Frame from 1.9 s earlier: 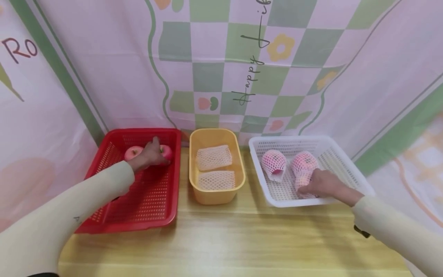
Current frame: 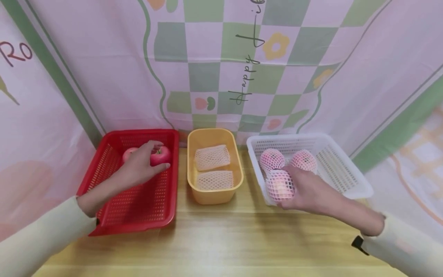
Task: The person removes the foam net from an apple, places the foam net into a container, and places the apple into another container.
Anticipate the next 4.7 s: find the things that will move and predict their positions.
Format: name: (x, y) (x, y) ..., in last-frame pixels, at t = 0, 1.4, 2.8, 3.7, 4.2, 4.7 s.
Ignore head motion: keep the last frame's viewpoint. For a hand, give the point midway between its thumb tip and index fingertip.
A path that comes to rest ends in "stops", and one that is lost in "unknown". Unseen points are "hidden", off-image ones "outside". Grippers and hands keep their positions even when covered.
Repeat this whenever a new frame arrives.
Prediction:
pale red apple: (281, 186) (256, 218) (237, 240) (234, 246) stops
white foam net: (280, 186) (255, 218) (236, 240) (232, 246) stops
left hand: (174, 155) (204, 195) (222, 235) (229, 239) (231, 240) (233, 243)
right hand: (287, 188) (263, 217) (246, 241) (243, 246) (241, 247) (239, 244)

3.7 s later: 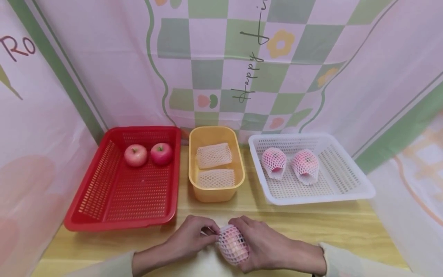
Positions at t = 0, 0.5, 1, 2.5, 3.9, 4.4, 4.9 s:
pale red apple: (235, 245) (234, 244) (233, 243) (222, 236) (219, 233) (216, 233) (212, 228)
white foam net: (233, 245) (233, 244) (232, 242) (229, 237) (241, 199) (230, 168) (220, 157)
left hand: (230, 238) (231, 239) (234, 241) (233, 238) (234, 233) (231, 234) (228, 228)
right hand: (243, 245) (242, 245) (240, 243) (238, 233) (254, 193) (244, 164) (233, 153)

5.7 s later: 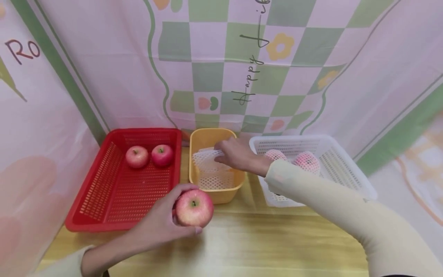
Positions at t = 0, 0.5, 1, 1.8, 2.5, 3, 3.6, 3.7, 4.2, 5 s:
pale red apple: (194, 209) (185, 196) (169, 184) (149, 170) (137, 170) (135, 172) (134, 176) stops
left hand: (210, 209) (202, 196) (185, 181) (162, 166) (148, 166) (146, 169) (143, 173) stops
right hand: (225, 157) (225, 152) (237, 142) (279, 142) (291, 157) (289, 165) (283, 166) (283, 166) (279, 168) (278, 166)

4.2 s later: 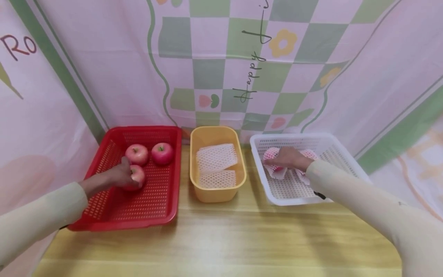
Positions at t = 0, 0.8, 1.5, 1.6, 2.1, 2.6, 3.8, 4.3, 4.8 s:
pink-red apple: (275, 160) (274, 159) (275, 157) (276, 153) (286, 145) (284, 148) (270, 186) (263, 204) (258, 215)
white foam net: (276, 163) (273, 161) (272, 159) (274, 156) (285, 149) (283, 150) (267, 186) (259, 206) (254, 217)
left hand: (142, 172) (143, 174) (138, 171) (138, 171) (140, 165) (160, 168) (194, 187) (204, 195) (212, 204)
right hand: (280, 166) (279, 165) (282, 162) (284, 159) (296, 150) (294, 151) (276, 190) (271, 207) (267, 218)

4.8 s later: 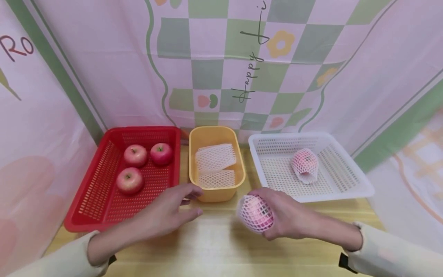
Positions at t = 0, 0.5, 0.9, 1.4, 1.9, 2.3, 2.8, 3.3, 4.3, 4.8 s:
pink-red apple: (258, 213) (252, 220) (249, 225) (245, 228) (242, 232) (239, 233) (238, 233) (235, 230) stops
white foam net: (255, 213) (250, 220) (247, 225) (243, 228) (241, 232) stops
left hand: (212, 203) (222, 214) (229, 219) (238, 222) (239, 225) (238, 228) (240, 230) (243, 229) stops
right hand: (266, 216) (261, 221) (258, 227) (255, 229) (252, 233) (249, 234) (247, 233) (246, 228) stops

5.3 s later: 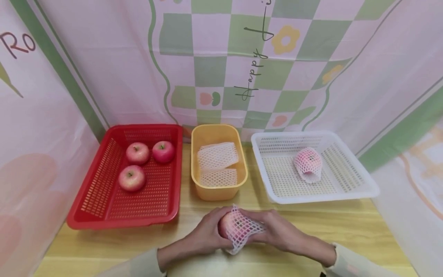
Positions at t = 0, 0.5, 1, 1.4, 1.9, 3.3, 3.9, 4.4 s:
pink-red apple: (232, 226) (228, 224) (225, 225) (223, 228) (217, 231) (173, 180) (165, 168) (161, 167)
white foam net: (242, 229) (244, 227) (252, 221) (255, 209) (250, 190) (226, 132) (213, 134) (212, 142)
left hand: (243, 225) (242, 224) (240, 225) (238, 229) (230, 232) (185, 178) (175, 164) (172, 166)
right hand: (250, 225) (259, 223) (266, 214) (269, 202) (265, 186) (239, 126) (226, 127) (223, 136)

